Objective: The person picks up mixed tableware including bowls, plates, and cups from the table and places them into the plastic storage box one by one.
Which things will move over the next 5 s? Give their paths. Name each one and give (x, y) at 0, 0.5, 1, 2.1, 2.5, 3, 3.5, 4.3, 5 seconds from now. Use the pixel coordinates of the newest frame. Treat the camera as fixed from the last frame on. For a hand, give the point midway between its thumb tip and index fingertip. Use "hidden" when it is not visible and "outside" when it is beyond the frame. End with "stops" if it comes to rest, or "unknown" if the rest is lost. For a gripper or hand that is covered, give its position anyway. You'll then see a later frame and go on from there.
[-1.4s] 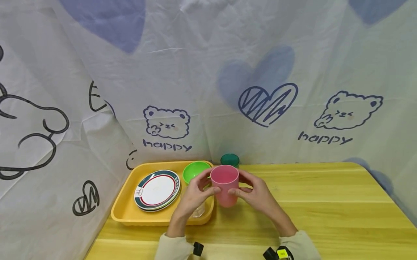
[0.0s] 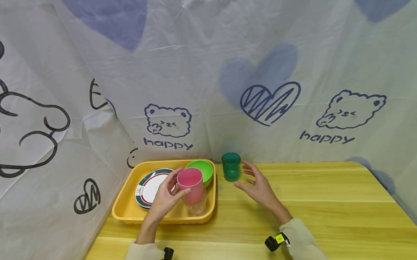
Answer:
translucent green cup: (231, 166) (231, 166) (232, 165) (240, 163) (250, 164) (258, 167) (261, 169) (254, 176) (249, 182)
left hand: (187, 176) (188, 182) (187, 182) (186, 175) (194, 165) (212, 164) (222, 166) (236, 171) (239, 174)
right hand: (235, 170) (235, 166) (231, 162) (239, 160) (248, 160) (255, 165) (258, 167) (253, 173) (247, 180)

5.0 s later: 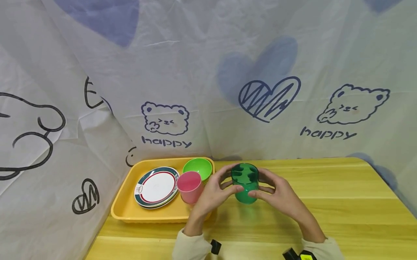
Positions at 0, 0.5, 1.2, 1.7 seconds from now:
translucent green cup: (246, 183) (232, 175) (184, 168) (190, 176)
left hand: (238, 173) (224, 168) (179, 161) (185, 169)
right hand: (246, 179) (247, 175) (250, 174) (260, 170)

